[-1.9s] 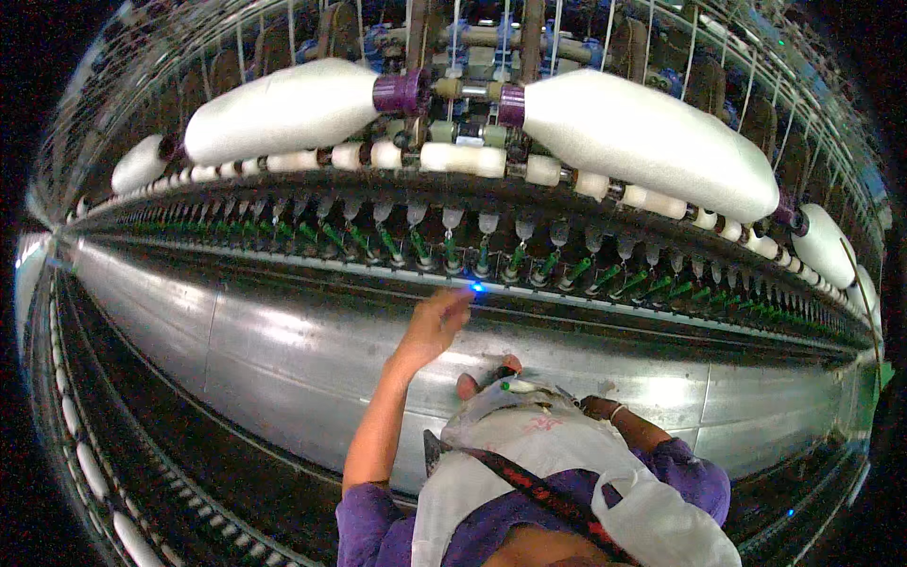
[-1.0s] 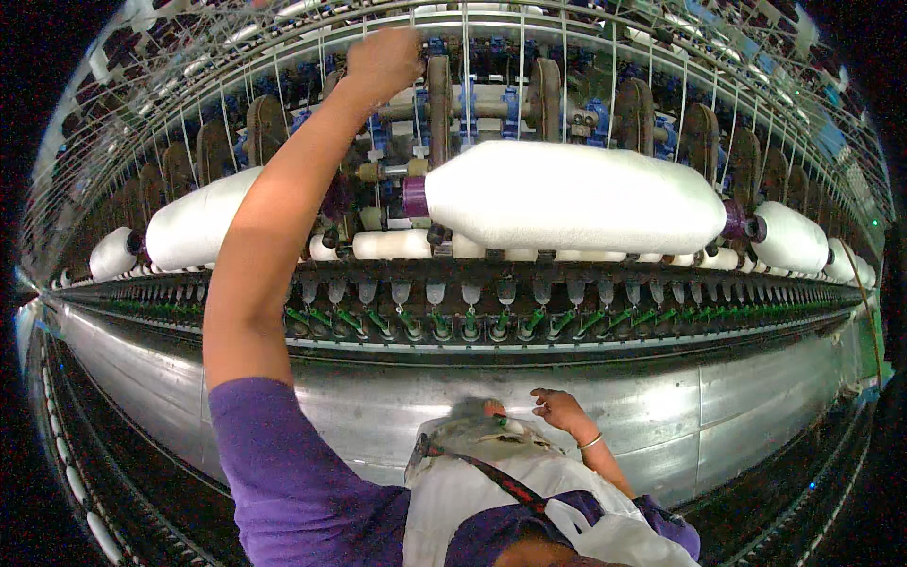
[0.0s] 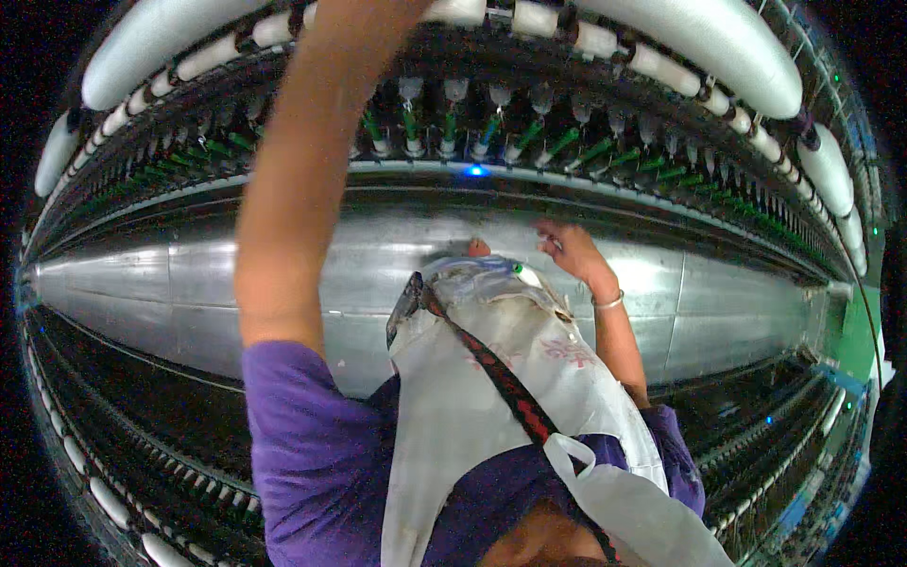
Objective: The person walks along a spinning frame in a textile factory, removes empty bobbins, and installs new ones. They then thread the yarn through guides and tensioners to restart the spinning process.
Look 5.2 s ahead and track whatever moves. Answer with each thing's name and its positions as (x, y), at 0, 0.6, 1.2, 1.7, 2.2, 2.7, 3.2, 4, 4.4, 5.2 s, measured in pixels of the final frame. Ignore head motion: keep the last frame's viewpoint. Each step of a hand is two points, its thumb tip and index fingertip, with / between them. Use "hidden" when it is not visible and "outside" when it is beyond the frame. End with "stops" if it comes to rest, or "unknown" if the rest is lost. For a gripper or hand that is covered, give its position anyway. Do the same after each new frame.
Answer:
green bobbin with white yarn: (524, 140) (524, 140) (495, 129) (449, 111) (417, 171) (421, 184) (422, 250) (271, 231) (287, 227) (495, 118)
right hand: (541, 246)/(537, 226) (499, 210)/(498, 199) (507, 200)/(507, 198) (510, 260)/(508, 254) (492, 192)/(494, 179) (495, 209)/(493, 206) (597, 164)/(591, 166) (484, 181)/(485, 156) (481, 169)/(481, 163) (540, 212)/(536, 202)

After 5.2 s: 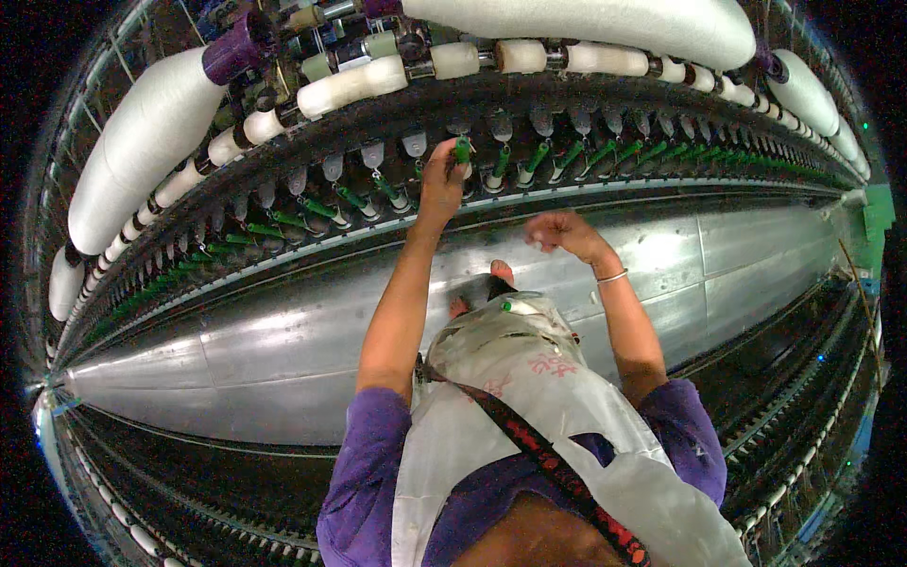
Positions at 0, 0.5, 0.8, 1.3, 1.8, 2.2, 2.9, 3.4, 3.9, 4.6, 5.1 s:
green bobbin with white yarn: (461, 157) (498, 166) stops
white two-section clearer roller: (387, 75) (387, 75) (387, 66) (471, 212) (509, 229) (594, 333) (602, 329) (533, 377) (535, 380) (570, 368) (532, 354)
green bobbin with white yarn: (388, 190) (388, 190) (388, 190) (388, 190) (388, 190) (388, 190) (353, 198) (326, 273) (340, 276) (322, 331) (263, 308)
left hand: (471, 160)/(462, 147) (463, 192)/(439, 152) (367, 80)/(370, 38) (467, 216)/(483, 199) (526, 248)/(529, 239) (525, 265)/(533, 236) (327, 186)/(312, 177) (318, 281)/(286, 255) (312, 278)/(305, 274) (334, 327)/(334, 312) (268, 308)/(262, 298)
right hand: (532, 235)/(526, 226) (477, 128)/(466, 110) (468, 190)/(468, 197) (482, 101)/(486, 100) (476, 116)/(478, 110) (447, 287)/(440, 275) (466, 243)/(463, 230) (387, 273)/(380, 255) (435, 227)/(422, 220) (498, 212)/(496, 208) (456, 217)/(447, 189)

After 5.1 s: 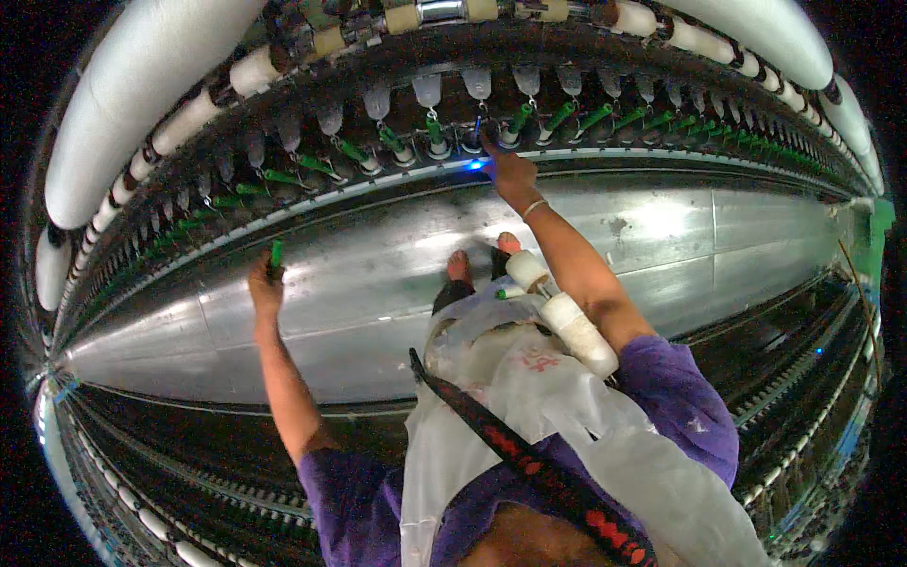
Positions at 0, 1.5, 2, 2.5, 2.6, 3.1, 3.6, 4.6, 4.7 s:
white two-section clearer roller: (564, 315) (583, 327) (571, 367) (497, 101) (493, 94) (484, 104) (455, 120) (759, 69) (759, 69)
green bobbin with white yarn: (275, 265) (482, 117) hidden hidden hidden hidden hidden hidden hidden
left hand: (280, 265)/(273, 254) (525, 175)/(500, 134) (578, 400)/(578, 371) (491, 134)/(486, 112) (489, 123)/(481, 102) (477, 127)/(486, 105) (450, 136)/(462, 118) (643, 198)/(651, 182) (658, 226)/(668, 213)
right hand: (492, 169)/(484, 138) (509, 59)/(505, 63) (479, 126)/(484, 127) outside outside outside (492, 17)/(493, 10) (571, 331)/(569, 335) (576, 326)/(574, 332)

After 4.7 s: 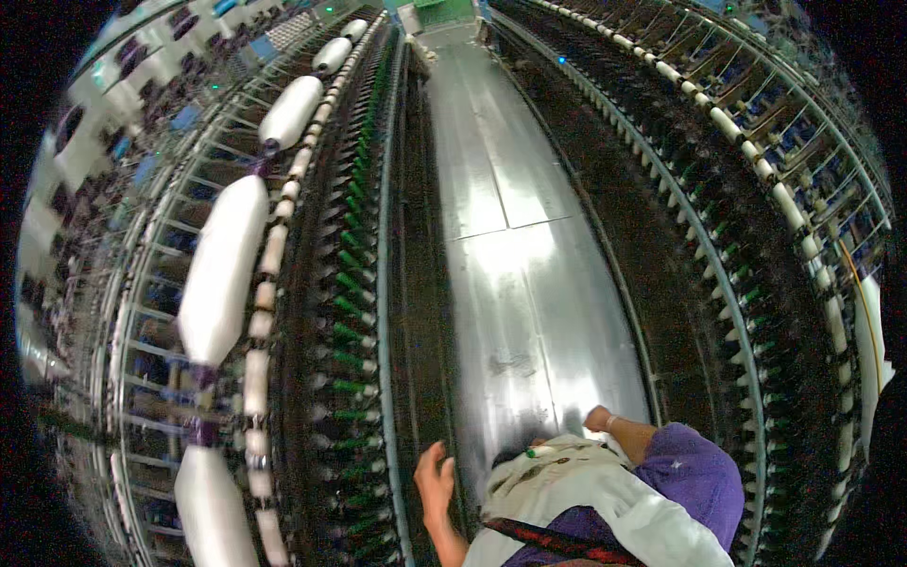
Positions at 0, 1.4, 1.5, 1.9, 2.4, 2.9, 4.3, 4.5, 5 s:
fuller green bobbin with white yarn: hidden (570, 54) (570, 54) (570, 54) (568, 32) (542, 42) stops
left hand: (451, 463)/(439, 446) (530, 110)/(534, 107) (540, 95)/(545, 93) (570, 72)/(573, 65) (570, 39)/(575, 37) (532, 53)/(548, 51) (529, 50)/(537, 49) (530, 49)/(538, 49) (525, 52)/(531, 54)
right hand: (591, 429)/(597, 430) (566, 140)/(566, 141) (560, 126)/(560, 127) (554, 116)/(555, 116) (550, 70)/(564, 69) (571, 45)/(565, 42) (539, 48)/(542, 47) (538, 51)/(546, 50) (545, 53)/(551, 52)

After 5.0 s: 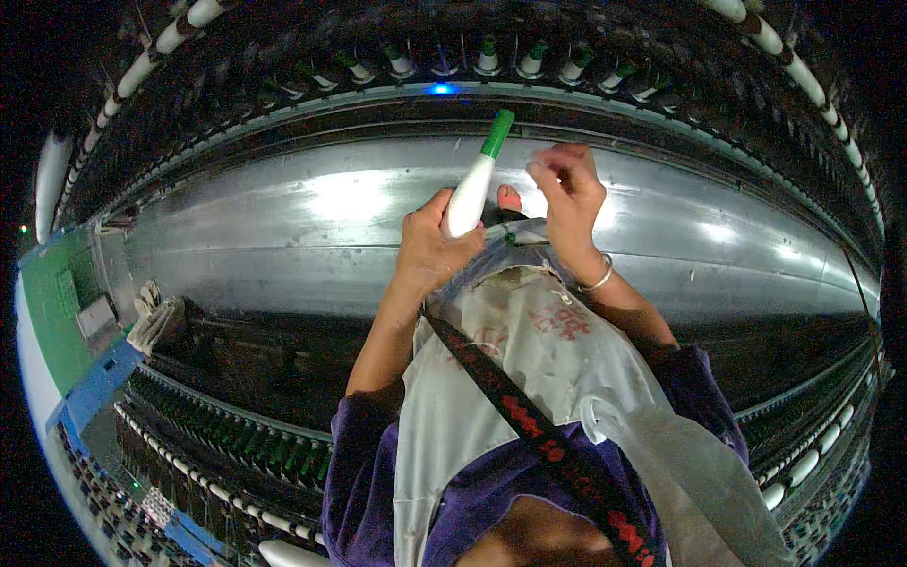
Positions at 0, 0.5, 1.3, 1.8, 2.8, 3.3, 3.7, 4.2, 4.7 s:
fuller green bobbin with white yarn: (476, 179) (475, 196) (271, 169) (274, 177) (461, 36) (446, 58) (446, 58) hidden hidden
left hand: (481, 229)/(468, 202) (471, 237)/(454, 192) (250, 163)/(262, 156) (276, 163)/(271, 161) (485, 52)/(474, 29) (446, 139)/(451, 95) (446, 120)/(462, 97) (510, 30)/outside (494, 83)/(502, 45)
right hand: (531, 168)/(537, 146) (483, 195)/(477, 190) (488, 131)/(494, 108) (481, 87)/(473, 75) (517, 70)/(516, 84) (501, 25)/(496, 26) (436, 16)/(434, 16) outside outside

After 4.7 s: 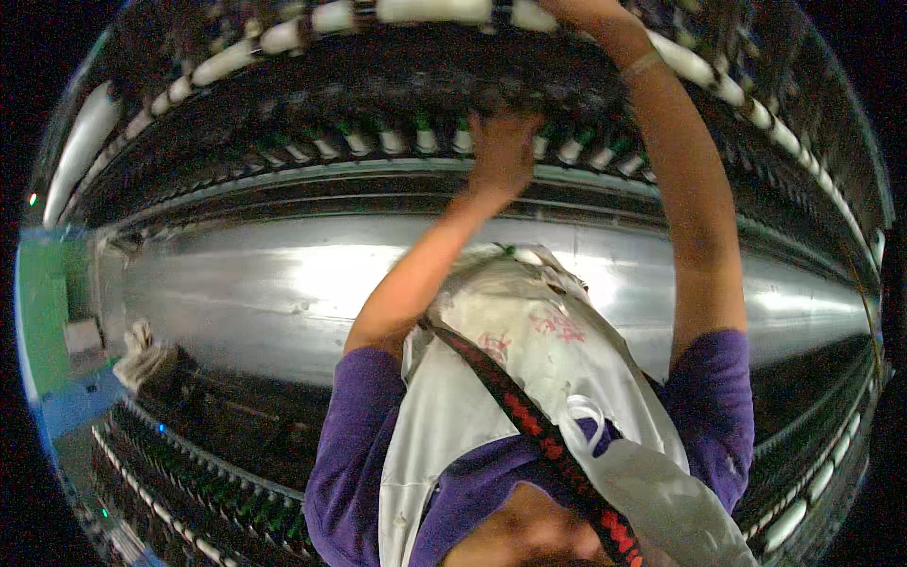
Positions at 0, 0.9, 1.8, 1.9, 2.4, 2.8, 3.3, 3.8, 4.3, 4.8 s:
green bobbin with white yarn: hidden hidden (160, 436) (160, 436) (147, 448) (128, 415) (116, 404) (123, 413) stops
left hand: (525, 155)/(533, 121) (281, 320)/(284, 311) (154, 390)/(160, 399) (154, 415)/(161, 429) (143, 449)/(147, 454) (134, 438)/(130, 434) (118, 432)/(115, 418) (126, 431)/(122, 425) (130, 421)/(135, 424) (126, 421)/(128, 420)
right hand: outside (371, 194)/(376, 191) (150, 309)/(152, 310) (156, 311)/(157, 310) (154, 320)/(156, 320) (114, 379)/(115, 382) (113, 397)/(119, 397) (115, 397)/(115, 394) (115, 400)/(116, 405) (122, 398)/(123, 400)

